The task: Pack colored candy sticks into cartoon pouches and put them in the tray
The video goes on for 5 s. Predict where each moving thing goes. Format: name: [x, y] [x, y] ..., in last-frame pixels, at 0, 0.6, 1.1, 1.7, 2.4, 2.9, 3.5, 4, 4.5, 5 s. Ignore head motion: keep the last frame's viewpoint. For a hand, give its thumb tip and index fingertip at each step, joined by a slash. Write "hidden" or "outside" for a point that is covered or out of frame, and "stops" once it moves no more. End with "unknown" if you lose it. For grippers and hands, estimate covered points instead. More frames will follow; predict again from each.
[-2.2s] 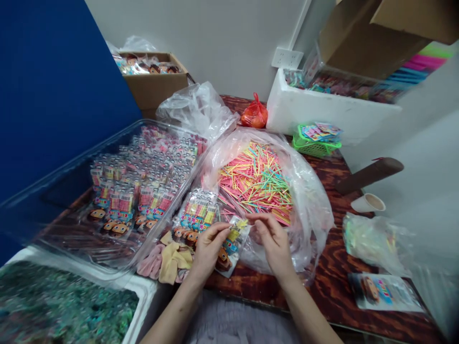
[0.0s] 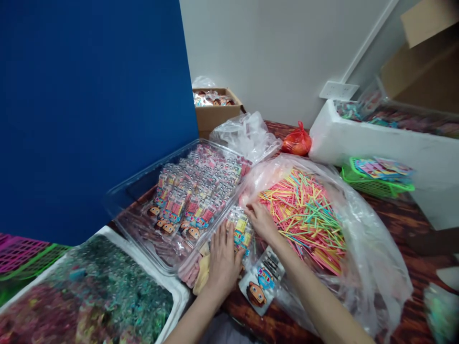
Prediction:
stack of filled cartoon pouches: [237, 234] [238, 239] [242, 247] [238, 250] [241, 239] [236, 240] [239, 255] [154, 215] [199, 223] [204, 214]
left hand: [239, 248]/[233, 224] [235, 242]/[223, 219] [240, 254]/[222, 219] [239, 254]/[231, 232] [240, 253]/[232, 224] [240, 256]/[233, 231] [241, 277]/[234, 231] [154, 223]/[160, 210] [202, 230]/[203, 218] [210, 220]/[207, 208]
right hand: [246, 210]/[245, 209] [244, 212]/[247, 217] [247, 226]/[240, 225] [273, 219]/[253, 217] [239, 251]/[241, 236] [242, 255]/[237, 235] [240, 262]/[231, 244] [191, 274]/[179, 254] [192, 257]/[183, 251] [189, 260]/[186, 253]

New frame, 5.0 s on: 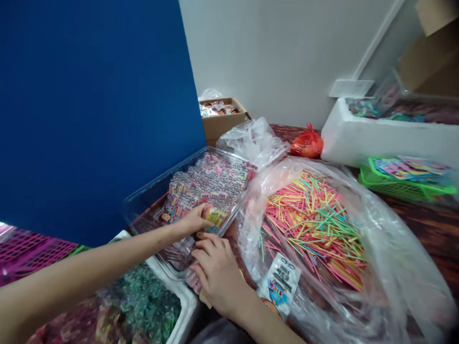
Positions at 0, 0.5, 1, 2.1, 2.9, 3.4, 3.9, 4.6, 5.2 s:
stack of filled cartoon pouches: [211, 220] [207, 224] hidden [214, 231] stops
stack of empty cartoon pouches: [278, 289] [278, 289] [278, 289] [278, 289] [278, 289] [278, 289] [278, 289] [282, 284] [304, 301]
right hand: [194, 265]/[192, 258] [218, 202]/[218, 201] [322, 269]/[312, 262] [374, 268]/[365, 243] [376, 248]/[353, 223] [377, 221]/[365, 215] [384, 274]/[371, 262] [358, 290]/[346, 284] [356, 317]/[343, 308]

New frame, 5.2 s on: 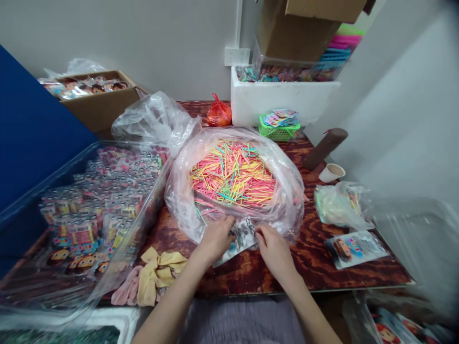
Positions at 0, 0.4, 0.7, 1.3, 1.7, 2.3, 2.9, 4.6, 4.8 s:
stack of empty cartoon pouches: [233, 244] [242, 238] [229, 221] stops
cartoon pouch for pink sticks: hidden [237, 236] [236, 240] [240, 245] [239, 235] [232, 235] [244, 241] [258, 240] [232, 229]
small bunch of pink candy sticks: hidden hidden hidden hidden hidden hidden [263, 179] [261, 224] [262, 221]
left hand: [230, 236]/[234, 231] [238, 235]/[237, 241] [235, 237]/[234, 245] [242, 241]/[240, 247] [234, 227]/[235, 232] [228, 225]/[231, 231] [246, 240]/[251, 248] [255, 233]/[260, 236] [228, 216]/[231, 218]
right hand: [260, 233]/[254, 232] [250, 228]/[250, 232] [249, 228]/[252, 237] [251, 234]/[255, 244] [265, 210]/[259, 210] [262, 190]/[258, 191] [263, 181]/[261, 186] [257, 227]/[250, 225] [260, 221]/[254, 222]

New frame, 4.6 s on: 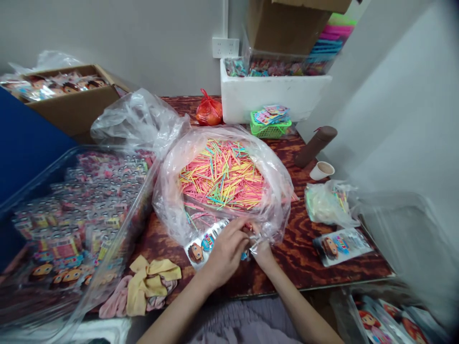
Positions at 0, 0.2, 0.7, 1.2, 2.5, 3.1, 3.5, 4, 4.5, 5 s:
cartoon pouch for pink sticks: [246, 247] [220, 237] [209, 235] [212, 238] [222, 245] [217, 242] [208, 239] [182, 223] [169, 236] [174, 230]
small bunch of pink candy sticks: [250, 227] [251, 226] [251, 213] [245, 214] [238, 211] [222, 228] [205, 239] hidden hidden hidden
left hand: [243, 240]/[249, 242] [216, 224]/[219, 225] [204, 223]/[206, 227] [209, 228]/[209, 230] [222, 239]/[225, 249] [215, 236]/[221, 231] [200, 232]/[202, 228] [178, 215]/[176, 212] [198, 216]/[195, 205] [217, 218]/[218, 209]
right hand: [246, 231]/[240, 228] [249, 226]/[243, 226] [248, 214]/[244, 215] [242, 216]/[239, 218] [240, 203]/[236, 204] [228, 222]/[226, 205] [231, 215]/[226, 212] [253, 198]/[250, 197] [251, 188]/[251, 189] [253, 189]/[256, 193]

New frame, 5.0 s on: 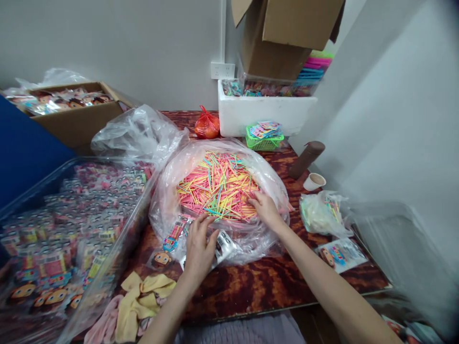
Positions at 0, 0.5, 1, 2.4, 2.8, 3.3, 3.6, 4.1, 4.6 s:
cartoon pouch for pink sticks: [216, 250] [216, 250] [212, 256] [203, 255] [204, 256] [203, 259] [207, 259] [211, 261] [213, 264]
small bunch of pink candy sticks: [251, 196] [247, 218] [242, 244] [251, 214] [243, 204] [245, 202] [253, 200] [229, 228] [237, 221]
left hand: [215, 230]/[216, 220] [249, 260]/[249, 232] [212, 244]/[209, 245] [199, 236]/[201, 240] [203, 239]/[207, 244] [204, 241]/[208, 247] [208, 242]/[213, 246] [213, 243]/[217, 248] [216, 246]/[220, 251]
right hand: [250, 200]/[253, 204] [240, 245]/[234, 241] [240, 245]/[235, 248] [249, 217]/[248, 222] [247, 212]/[243, 210] [249, 209]/[243, 209] [248, 200]/[248, 200] [232, 216]/[233, 216] [239, 211]/[237, 213]

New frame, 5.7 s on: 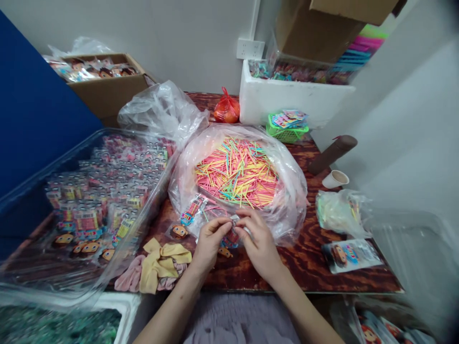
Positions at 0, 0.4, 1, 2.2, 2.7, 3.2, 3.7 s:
stack of empty cartoon pouches: [228, 239] [228, 239] [228, 239] [236, 226] [234, 237] [227, 240] [232, 235]
cartoon pouch for pink sticks: [229, 237] [197, 215] [194, 212] [189, 219] stops
small bunch of pink candy sticks: [232, 226] [199, 210] stops
left hand: [231, 225]/[231, 223] [196, 203]/[196, 204] [190, 202]/[189, 201] [230, 217]/[232, 210] [233, 237]/[239, 233] [228, 238]/[228, 224] [224, 226]/[225, 232]
right hand: [238, 228]/[233, 226] [260, 204]/[253, 203] [268, 196]/[263, 196] [266, 218]/[261, 219] [265, 203]/[260, 200] [267, 191]/[264, 195] [271, 188]/[266, 188]

